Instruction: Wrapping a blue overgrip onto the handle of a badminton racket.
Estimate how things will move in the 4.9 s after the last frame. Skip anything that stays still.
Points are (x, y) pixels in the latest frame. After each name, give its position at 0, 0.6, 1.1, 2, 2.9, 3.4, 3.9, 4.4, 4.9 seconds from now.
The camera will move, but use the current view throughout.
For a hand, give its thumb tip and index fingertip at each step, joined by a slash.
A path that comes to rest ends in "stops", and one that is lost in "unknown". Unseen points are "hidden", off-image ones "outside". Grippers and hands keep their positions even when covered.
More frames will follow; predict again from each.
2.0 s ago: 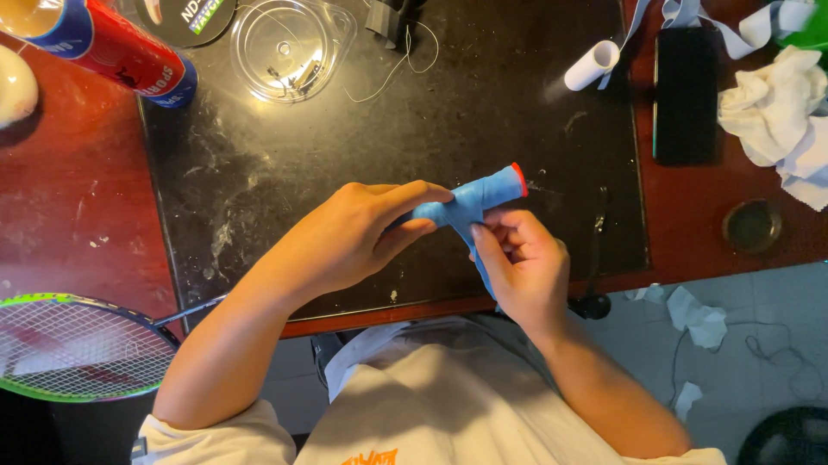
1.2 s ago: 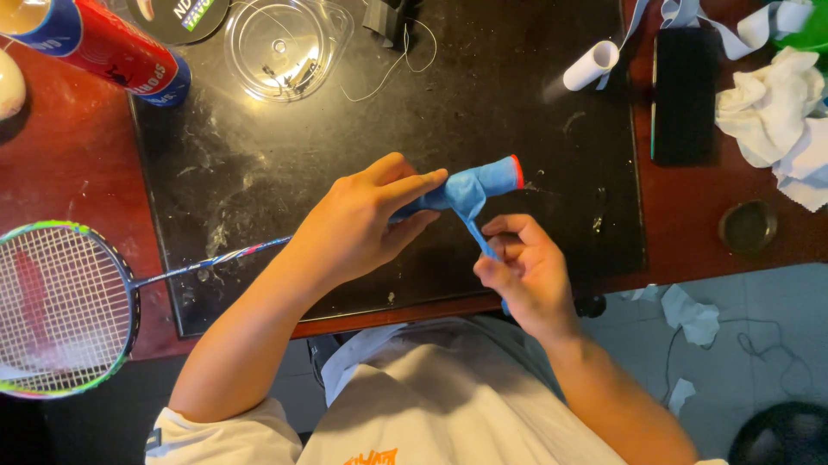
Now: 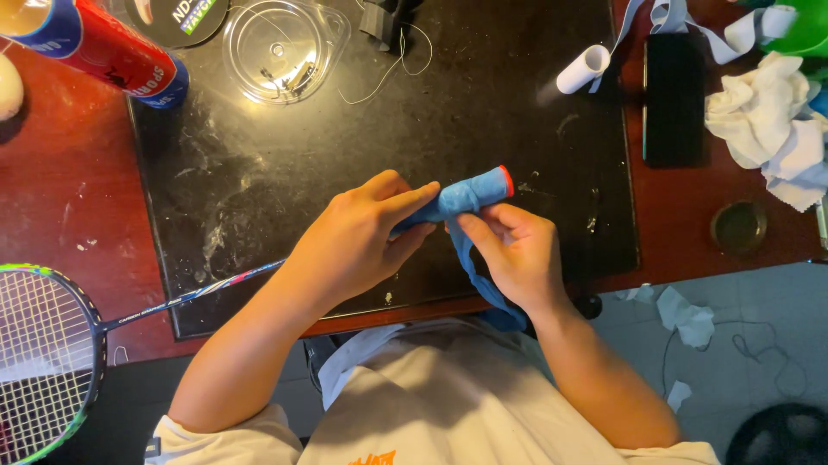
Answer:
badminton racket: (226, 283) (220, 284) (220, 278) (221, 266) (220, 264) (245, 246) (238, 256) (229, 251) (228, 238)
blue overgrip: (462, 204) (467, 207) (471, 205) (474, 206) (481, 212) (488, 212) (492, 209) (490, 214) (495, 218)
left hand: (423, 233)/(436, 188) (426, 233)/(436, 201) (423, 235)/(447, 182) (430, 231)/(445, 199) (441, 232)/(461, 208) (476, 235)/(463, 198) (471, 229)/(471, 186) (472, 223)/(472, 192) (477, 245)/(463, 212)
right hand: (462, 224)/(461, 221) (479, 227)/(480, 228) (498, 233)/(495, 227) (479, 239)/(472, 223) (477, 247)/(476, 238) (480, 244)/(481, 241) (491, 241)/(492, 231) (495, 234)/(502, 232) (489, 239)/(507, 237)

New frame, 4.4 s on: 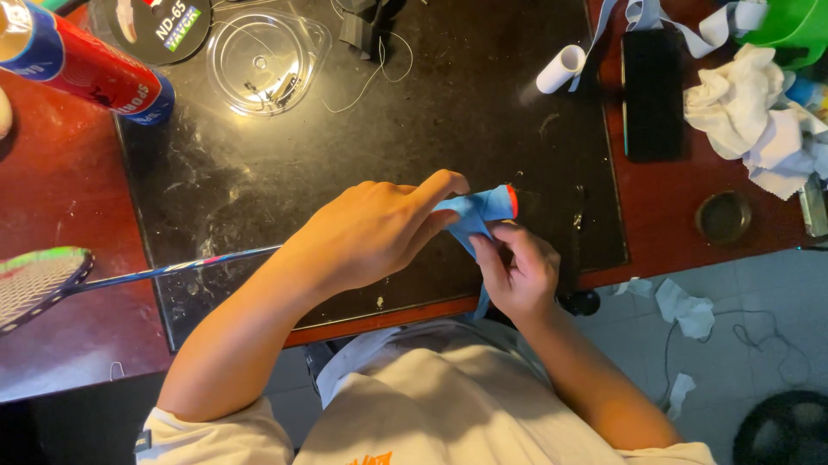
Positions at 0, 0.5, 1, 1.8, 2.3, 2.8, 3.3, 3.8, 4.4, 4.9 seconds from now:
badminton racket: (213, 261) (212, 249) (215, 223) (231, 214) (233, 211) (243, 218) (223, 263) (236, 232) (247, 225) (247, 231)
blue overgrip: (472, 213) (477, 217) (476, 214) (474, 222) (471, 225) (488, 217) (483, 228) (488, 217) (491, 218) (496, 219)
left hand: (452, 222)/(452, 192) (459, 244)/(444, 213) (455, 226)/(467, 187) (448, 228)/(501, 178) (466, 260)/(468, 208) (462, 234)/(480, 187) (463, 245)/(479, 207) (469, 212)/(479, 191) (469, 241)/(470, 199) (468, 238)/(496, 192)
right hand: (480, 233)/(487, 231) (475, 238)/(492, 235) (470, 236)/(481, 234) (479, 257)/(480, 246) (468, 256)/(465, 247) (480, 241)/(491, 240) (490, 257)/(496, 248) (488, 246)/(492, 238) (496, 244)/(503, 251) (495, 243)/(493, 239)

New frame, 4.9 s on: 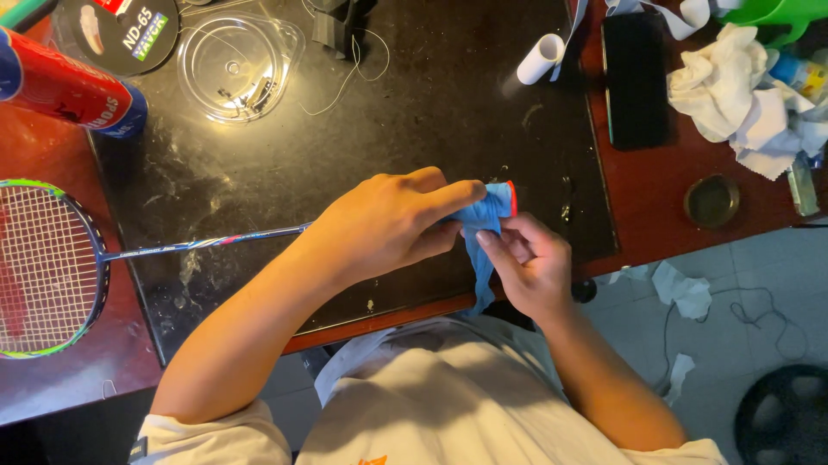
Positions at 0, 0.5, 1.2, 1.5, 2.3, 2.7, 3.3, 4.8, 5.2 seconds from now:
badminton racket: (224, 242) (199, 261) (207, 242) (216, 229) (212, 230) (214, 231) (214, 230) (198, 226) (203, 205)
blue overgrip: (481, 214) (467, 214) (475, 211) (475, 203) (474, 211) (480, 224) (479, 218) (483, 254) (492, 240)
left hand: (452, 235)/(478, 188) (440, 233)/(450, 191) (440, 213)/(463, 198) (473, 221)/(460, 190) (450, 218)/(457, 194) (445, 228)/(496, 190) (450, 226)/(479, 190) (462, 261)/(472, 238) (496, 271)/(472, 223)
right hand: (483, 238)/(481, 234) (475, 243)/(477, 236) (475, 232)/(481, 227) (471, 238)/(479, 237) (480, 241)/(496, 248) (504, 240)/(512, 236) (494, 238)/(493, 239) (482, 247)/(484, 231) (486, 249)/(489, 234)

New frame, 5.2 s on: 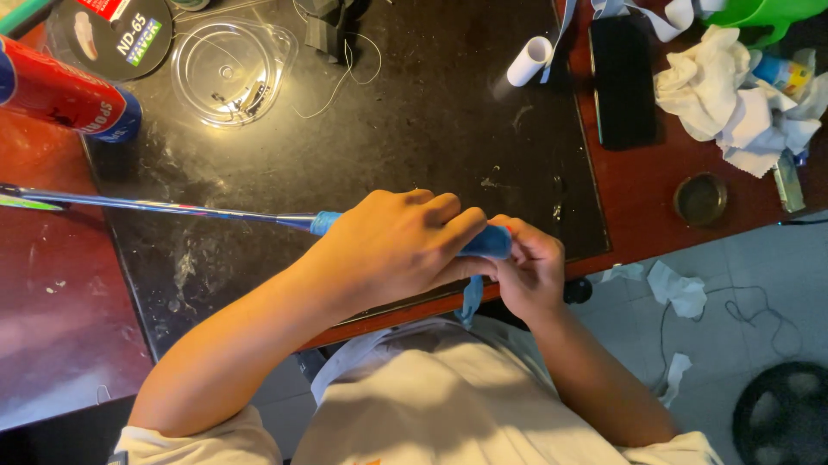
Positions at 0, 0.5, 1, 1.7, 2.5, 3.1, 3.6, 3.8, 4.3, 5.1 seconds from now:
badminton racket: (197, 211) (204, 208) (202, 223) (223, 250) (180, 309) (189, 290) (200, 280) (201, 274) (214, 265) (183, 249)
blue overgrip: (485, 243) (486, 238) (481, 241) (475, 235) (472, 248) (477, 229) (480, 230) (480, 224) (479, 224) (479, 250)
left hand: (488, 273)/(464, 226) (468, 253)/(470, 215) (462, 257)/(465, 223) (463, 269)/(466, 220) (440, 297)/(447, 225) (444, 246)/(464, 212) (469, 251)/(460, 207) (455, 245)/(456, 197) (475, 249)/(436, 212) (460, 294)/(438, 251)
right hand: (481, 252)/(483, 236) (474, 257)/(475, 245) (472, 271)/(475, 263) (481, 241)/(484, 232) (476, 257)/(473, 253) (491, 249)/(490, 244) (478, 251)/(479, 229) (473, 254)/(475, 241) (479, 239)/(479, 230) (507, 219)/(480, 200)

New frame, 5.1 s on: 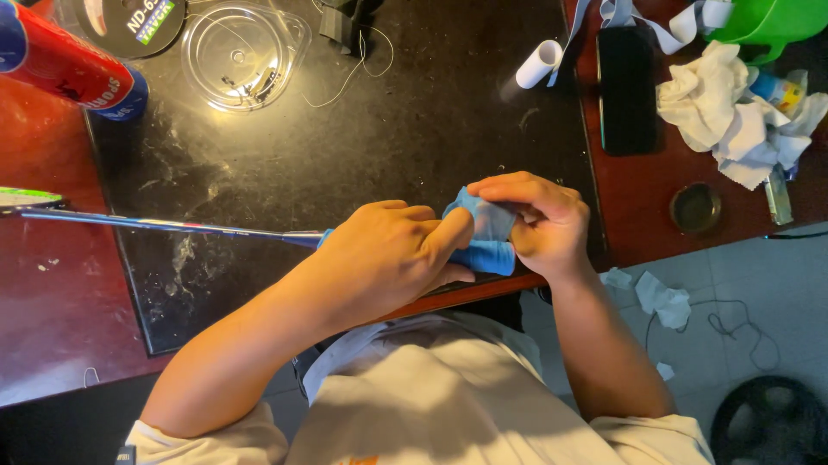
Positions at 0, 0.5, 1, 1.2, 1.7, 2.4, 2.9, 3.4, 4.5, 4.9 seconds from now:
badminton racket: (197, 227) (195, 217) (205, 216) (203, 219) (204, 238) (209, 259) (212, 261) (212, 265) (213, 268) (224, 277)
blue overgrip: (488, 243) (489, 244) (489, 246) (490, 242) (507, 249) (491, 240) (491, 237) stops
left hand: (470, 284)/(451, 241) (472, 276)/(454, 209) (471, 279)/(460, 236) (473, 276)/(467, 211) (471, 266)/(466, 234) (463, 253)/(457, 234) (455, 264)/(467, 241) (458, 267)/(464, 242) (463, 252)/(460, 214) (462, 265)/(466, 226)
right hand: (513, 215)/(489, 194) (498, 225)/(504, 200) (502, 236)/(532, 152) (511, 244)/(529, 158) (508, 278)/(539, 205) (474, 315)/(486, 307) (514, 251)/(531, 194) (508, 249)/(510, 204) (505, 281)/(504, 266) (500, 229)/(505, 228)

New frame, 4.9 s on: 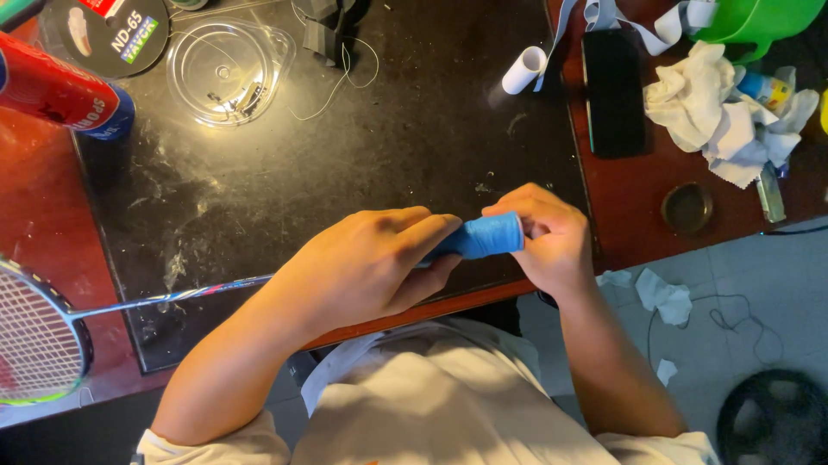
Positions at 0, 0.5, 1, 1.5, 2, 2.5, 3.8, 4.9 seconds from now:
badminton racket: (213, 289) (216, 271) (217, 265) (209, 269) (208, 276) (206, 291) (213, 326) (231, 316)
blue overgrip: (488, 236) (487, 257) (480, 251) (484, 247) (488, 240) (481, 245) (442, 275) (412, 243)
left hand: (452, 270)/(455, 231) (455, 282)/(463, 230) (446, 270)/(478, 224) (450, 271)/(472, 233) (444, 276)/(470, 251) (474, 272)/(464, 208) (423, 293)/(422, 260) (406, 265)/(402, 231)
right hand: (493, 231)/(497, 229) (512, 230)/(497, 215) (507, 264)/(495, 211) (518, 246)/(519, 233) (508, 263)/(512, 252) (507, 261)/(495, 226) (457, 290)/(436, 261) (647, 277)/(653, 267)

